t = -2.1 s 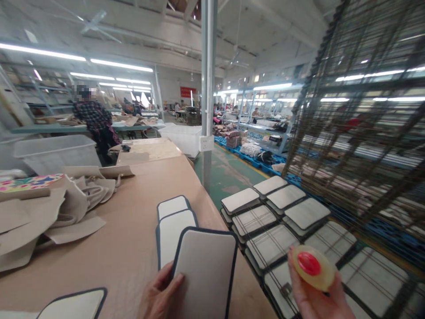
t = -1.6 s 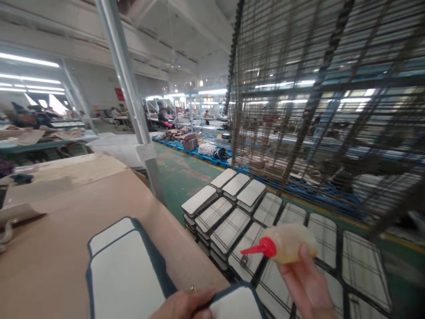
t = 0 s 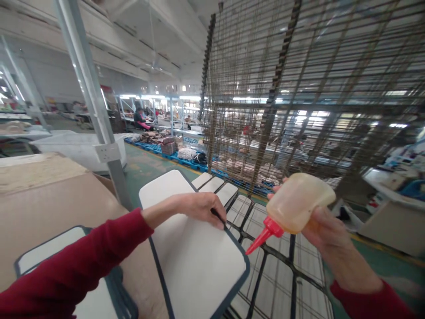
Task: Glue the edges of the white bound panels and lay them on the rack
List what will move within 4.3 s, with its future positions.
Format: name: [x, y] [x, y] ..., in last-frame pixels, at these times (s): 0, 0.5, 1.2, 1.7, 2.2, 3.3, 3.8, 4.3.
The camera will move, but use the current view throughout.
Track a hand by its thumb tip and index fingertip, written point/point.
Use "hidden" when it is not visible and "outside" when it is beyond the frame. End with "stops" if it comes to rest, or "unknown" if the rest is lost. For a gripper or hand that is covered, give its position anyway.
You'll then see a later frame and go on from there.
white panel with dark blue binding: [189, 244] [180, 239] [179, 240] [172, 240] [170, 243] [165, 247] [165, 245] [170, 245]
glue squeeze bottle with red nozzle: [296, 204] [270, 199] [273, 198] [285, 202] [284, 205] [276, 218] [277, 220] hidden
left hand: [227, 231]/[224, 233] [216, 231]/[216, 230] [216, 226]/[214, 228] [208, 212]/[202, 217] [203, 208]/[193, 215] [195, 208]/[186, 215] [192, 205]/[184, 213] [194, 202]/[188, 210]
right hand: [316, 206]/[290, 179] [281, 198]/[268, 177] [283, 198]/[270, 177] [290, 203]/[287, 179] [288, 207]/[288, 187] [282, 221]/[279, 193] [282, 221]/[279, 196] unknown

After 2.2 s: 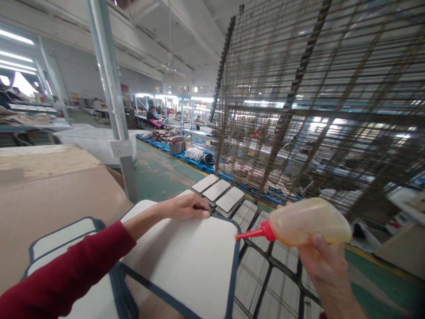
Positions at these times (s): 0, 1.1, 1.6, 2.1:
glue squeeze bottle with red nozzle: [305, 222] [296, 236] [296, 238] hidden
left hand: [214, 216]/[202, 222] [205, 215]/[195, 221] [202, 211]/[192, 218] [203, 207]/[196, 214]
right hand: [312, 226]/[309, 202] [305, 242]/[299, 208] [303, 242]/[298, 211] unknown

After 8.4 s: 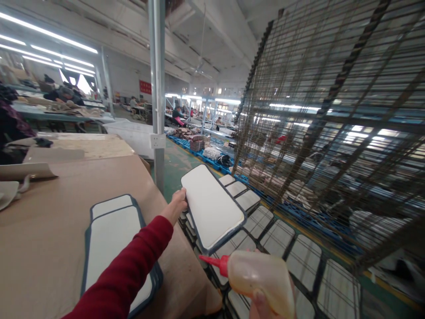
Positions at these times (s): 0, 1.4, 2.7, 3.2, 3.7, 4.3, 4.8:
white panel with dark blue binding: [211, 206] [211, 205] [230, 205] [245, 211] [226, 216] [209, 217] [209, 219]
glue squeeze bottle with red nozzle: [258, 276] [278, 248] [248, 228] [268, 230] [266, 242] [331, 227] [330, 230]
left hand: [188, 184]/[187, 184] [186, 183]/[187, 185] [204, 212]/[208, 203] [213, 241]/[217, 227] [233, 201]/[235, 192] [223, 202]/[230, 202] [223, 201]/[230, 204]
right hand: [255, 284]/[276, 264] [278, 249]/[286, 242] [259, 225]/[249, 221] [275, 227]/[268, 222] [281, 244]/[266, 233] [341, 227]/[337, 210] [338, 231]/[330, 208]

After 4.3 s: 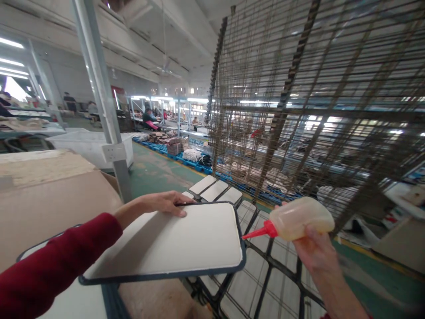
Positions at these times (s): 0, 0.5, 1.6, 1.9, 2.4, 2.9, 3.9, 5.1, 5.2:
white panel with dark blue binding: [174, 239] [173, 242] [168, 245] [169, 245] [184, 253] [187, 256] [192, 254] [198, 234] [196, 234]
glue squeeze bottle with red nozzle: [299, 220] [298, 224] [303, 234] [308, 240] [306, 244] [294, 240] [279, 244] [275, 255] [273, 256]
left hand: [189, 217]/[201, 213] [188, 217]/[200, 216] [181, 219]/[195, 214] [181, 218]/[194, 211] [187, 222]/[196, 213] [187, 228]/[194, 217] [193, 220]/[198, 213] [199, 205]/[200, 201] [198, 205]/[199, 200]
right hand: [307, 220]/[302, 200] [304, 226]/[296, 200] [311, 238]/[305, 208] [310, 241]/[314, 217] [305, 244]/[323, 232] [291, 240]/[307, 232] [277, 243]/[288, 231] [269, 266]/[279, 245] [269, 264]/[279, 240]

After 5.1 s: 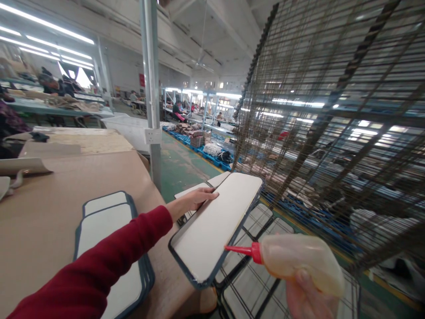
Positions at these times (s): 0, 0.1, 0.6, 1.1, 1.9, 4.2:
white panel with dark blue binding: [218, 222] [216, 221] [212, 209] [204, 222] [208, 226] [262, 251]
glue squeeze bottle with red nozzle: [297, 261] [296, 261] [281, 268] [407, 242] [389, 248] [316, 287]
left hand: [223, 195]/[223, 192] [222, 194]/[221, 191] [215, 187]/[214, 184] [209, 198]/[213, 187] [210, 202]/[217, 192] [265, 234]/[269, 215]
right hand: [290, 269]/[303, 253] [291, 267]/[304, 248] [290, 273]/[289, 248] outside/[416, 221] [402, 258]/[394, 220] [333, 289]/[338, 271]

